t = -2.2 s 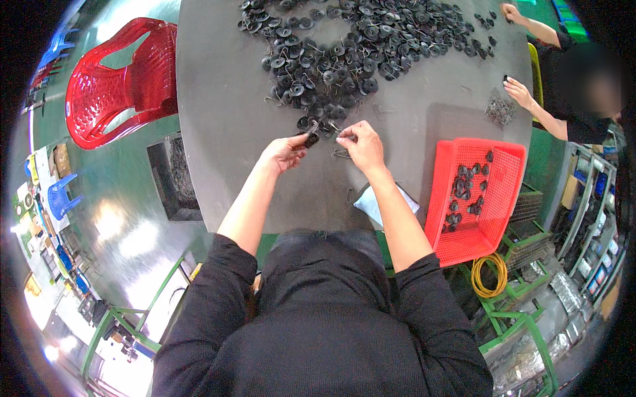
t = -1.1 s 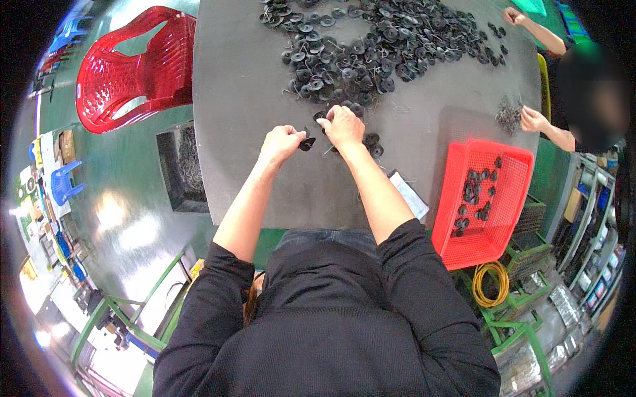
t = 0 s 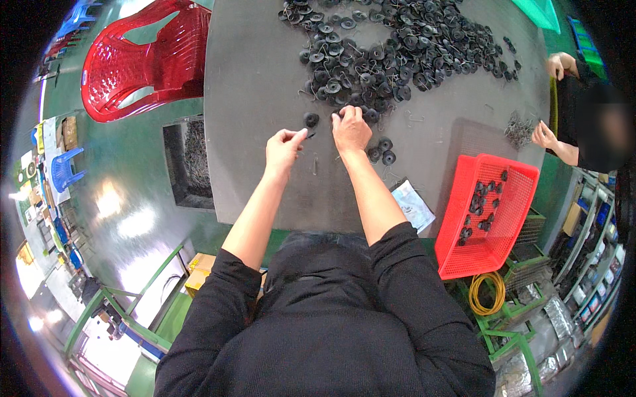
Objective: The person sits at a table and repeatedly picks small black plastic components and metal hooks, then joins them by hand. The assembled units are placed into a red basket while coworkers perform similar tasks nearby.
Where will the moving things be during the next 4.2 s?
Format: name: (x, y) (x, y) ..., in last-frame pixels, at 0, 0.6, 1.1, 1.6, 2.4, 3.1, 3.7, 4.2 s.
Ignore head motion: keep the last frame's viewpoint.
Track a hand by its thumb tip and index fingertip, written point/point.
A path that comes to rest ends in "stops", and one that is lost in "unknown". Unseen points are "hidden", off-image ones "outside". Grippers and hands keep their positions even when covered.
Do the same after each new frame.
black plastic disc with hook: hidden hidden (318, 79) (301, 102) (335, 133) (335, 144) hidden hidden
handful of black plastic discs: hidden hidden hidden hidden hidden hidden (366, 120) (381, 136)
left hand: (306, 131)/(299, 137) (309, 144)/(304, 154) (316, 76)/(310, 73) (290, 88)/(297, 84) (337, 136)/(336, 127) (327, 137)/(326, 137) (322, 129)/(317, 121) (314, 133)/(313, 136)
right hand: (335, 115)/(344, 115) (349, 109)/(351, 106) (367, 122)/(374, 123) (372, 135)/(374, 130) (345, 135)/(347, 131) (356, 149)/(361, 139) (365, 122)/(372, 113) (381, 117)/(377, 121)

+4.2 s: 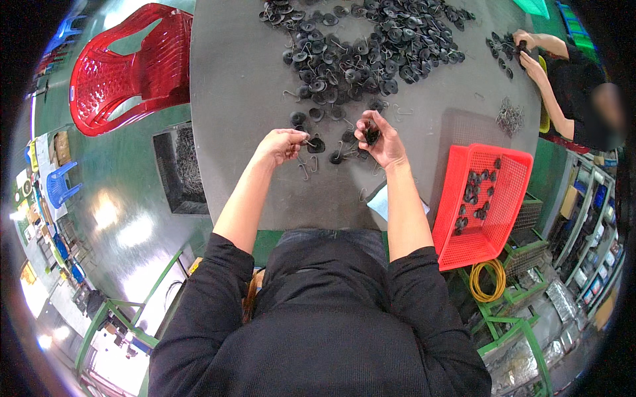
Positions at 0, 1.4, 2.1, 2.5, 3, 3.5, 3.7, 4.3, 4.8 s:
black plastic disc with hook: (336, 158) (336, 158) (336, 158) (336, 158) (336, 158) (336, 158) (336, 158) (325, 160) (320, 168)
handful of black plastic discs: (371, 133) (351, 125) (381, 112) (445, 162) hidden hidden hidden hidden hidden
handful of black plastic discs: (315, 145) (325, 118) (326, 96) (331, 96) (321, 126) (341, 137) (301, 151) (302, 158) (302, 163)
handful of black plastic discs: hidden hidden hidden hidden hidden (374, 139) (376, 146) (391, 159) (360, 159)
left hand: (304, 133)/(303, 136) (329, 122)/(319, 115) (330, 103)/(324, 95) (335, 105)/(324, 91) (321, 100)/(325, 117) (349, 144)/(342, 136) (311, 135)/(312, 140) (334, 164)/(327, 162) (324, 176)/(314, 159)
right hand: (369, 113)/(366, 118) (346, 130)/(356, 120) (376, 118)/(385, 107) (437, 162)/(443, 162) (412, 153)/(418, 149) (371, 143)/(374, 137) (378, 138)/(376, 135) (380, 152)/(380, 149) (347, 158)/(348, 155)

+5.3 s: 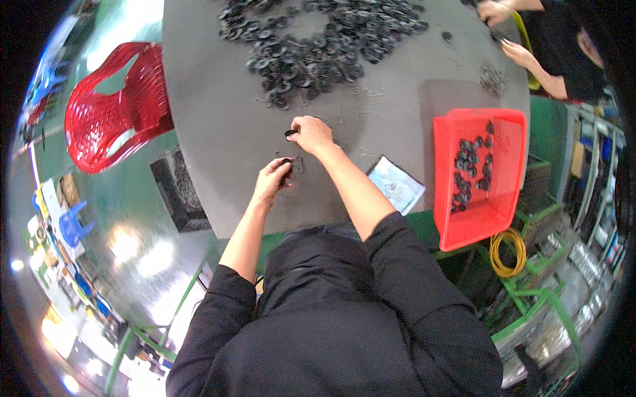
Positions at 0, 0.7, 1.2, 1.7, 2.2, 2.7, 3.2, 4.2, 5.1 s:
handful of black plastic discs: (286, 169) (455, 163) hidden hidden hidden hidden hidden hidden hidden
handful of black plastic discs: (291, 133) (469, 165) hidden hidden hidden hidden hidden hidden hidden
bunch of metal hooks: (323, 117) (323, 117) (323, 117) (330, 127) (242, 174) (245, 167) stops
left hand: (292, 164)/(295, 162) (452, 150)/(452, 135) (367, 178)/(382, 161) (372, 123)/(373, 100) (265, 165)/(262, 149) (302, 80)/(303, 72) (305, 90)/(301, 84) (305, 108)/(304, 113) (325, 135)/(328, 131)
right hand: (292, 138)/(299, 130) (458, 170)/(468, 162) (387, 211)/(413, 186) (399, 194)/(429, 170) (328, 111)/(325, 95) (322, 82)/(328, 79) (341, 128)/(346, 128) (344, 137)/(346, 136) (337, 136)/(339, 132)

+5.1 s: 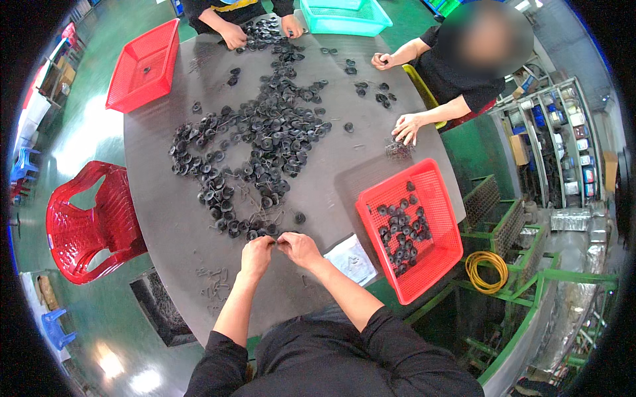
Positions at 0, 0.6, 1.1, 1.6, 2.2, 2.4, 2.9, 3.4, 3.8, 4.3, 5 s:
left hand: (271, 246)/(272, 242) (271, 242)/(269, 240) (272, 241)/(270, 239) (267, 238)/(265, 237) (246, 242)/(246, 242) (241, 238)/(240, 238) (248, 238)/(246, 235) (247, 238)/(245, 235) (253, 240)/(251, 235) (268, 240)/(264, 238) (267, 247)/(267, 254)
right hand: (280, 245)/(281, 241) (282, 241)/(286, 239) (277, 254)/(281, 253) (289, 234)/(291, 238) (272, 218)/(273, 215) (261, 224)/(260, 222) (266, 228)/(267, 224) (292, 220)/(293, 214) (299, 211)/(299, 209) (298, 246)/(305, 242) (317, 223)/(318, 217)

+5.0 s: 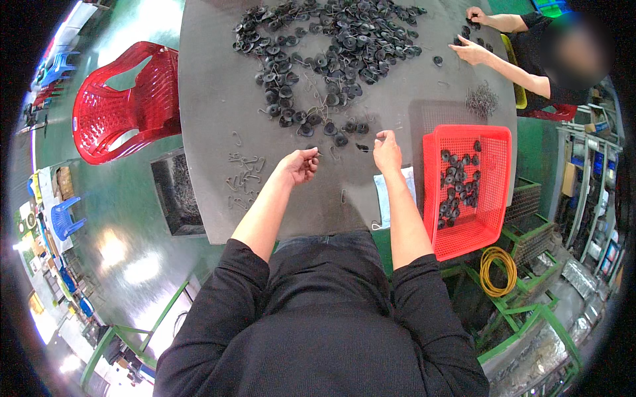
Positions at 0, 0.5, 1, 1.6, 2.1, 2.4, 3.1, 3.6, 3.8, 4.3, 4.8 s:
handful of black plastic discs: hidden hidden hidden hidden (317, 98) (303, 105) (292, 111) (311, 134) (308, 131) (333, 136) (303, 149)
handful of black plastic discs: hidden hidden hidden hidden (357, 90) (379, 103) (373, 104) (384, 111) (363, 106) (376, 130) (385, 147)
left hand: (316, 149)/(314, 156) (322, 148)/(315, 160) (315, 140)/(310, 145) (343, 108)/(338, 93) (317, 101)/(318, 93) (303, 85)/(310, 95) (297, 106)/(293, 106) (319, 140)/(312, 133) (314, 128)/(314, 129) (337, 140)/(325, 133) (313, 137)/(315, 143)
right hand: (377, 141)/(380, 135) (362, 151)/(367, 151) (367, 121)/(370, 120) (390, 111)/(390, 108) (357, 97)/(360, 85) (386, 99)/(385, 96) (371, 99)/(369, 98) (384, 96)/(380, 95) (361, 108)/(369, 105) (361, 128)/(366, 127) (377, 135)/(377, 139)

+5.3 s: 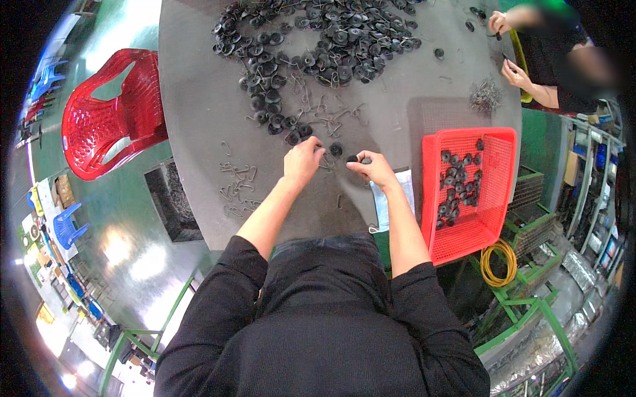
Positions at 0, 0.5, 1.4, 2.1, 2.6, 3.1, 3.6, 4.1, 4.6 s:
handful of black plastic discs: (319, 148) (412, 172) hidden hidden hidden hidden hidden hidden hidden
handful of black plastic discs: (366, 161) (455, 199) hidden hidden hidden hidden hidden hidden hidden
handful of black plastic discs: hidden hidden (278, 121) (270, 147) (298, 147) (302, 137) (306, 163) (295, 144) (255, 154)
black plastic disc: hidden hidden hidden hidden hidden hidden (296, 141) (339, 129) (328, 133)
left hand: (324, 151)/(319, 146) (416, 180)/(410, 171) (286, 127)/(276, 117) (273, 145)/(281, 140) (300, 137)/(295, 145) (312, 141)/(311, 132) (306, 161)/(313, 155) (297, 145)/(285, 139) (250, 137)/(256, 141)
right hand: (352, 168)/(361, 165) (462, 193)/(461, 182) (308, 138)/(309, 124) (342, 154)/(345, 140) (323, 130)/(329, 127) (314, 128)/(316, 126) (332, 122)/(339, 123) (332, 132)/(347, 125) (325, 124)/(323, 126)

